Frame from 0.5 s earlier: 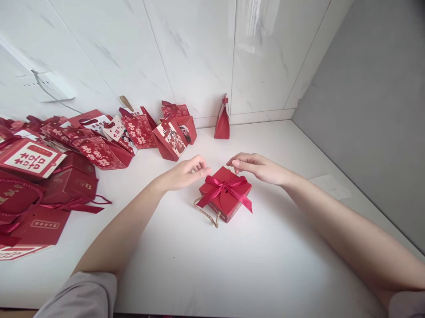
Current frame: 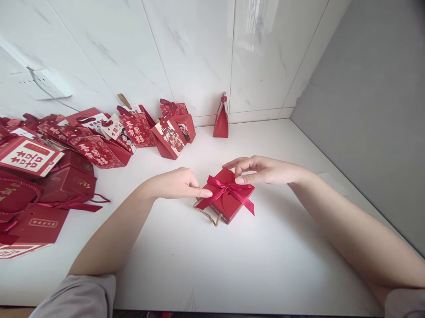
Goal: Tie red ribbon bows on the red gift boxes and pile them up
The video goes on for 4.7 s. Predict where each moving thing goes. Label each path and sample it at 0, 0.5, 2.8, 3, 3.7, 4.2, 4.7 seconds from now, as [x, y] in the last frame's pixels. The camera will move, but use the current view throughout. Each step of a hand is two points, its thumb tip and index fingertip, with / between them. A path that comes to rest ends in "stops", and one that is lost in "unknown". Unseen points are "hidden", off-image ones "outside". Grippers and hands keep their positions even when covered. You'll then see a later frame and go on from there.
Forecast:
square red gift box with ribbon bow and rope handle: [228, 194] [237, 196] [243, 206] stops
left hand: [212, 195]/[185, 199] [220, 189]/[206, 193] [221, 204]/[209, 208] [222, 206]/[211, 211] [219, 214]/[209, 215] [219, 216]/[210, 215] [220, 184]/[213, 178]
right hand: [238, 184]/[244, 187] [242, 189]/[243, 193] [257, 202]/[263, 196] unknown

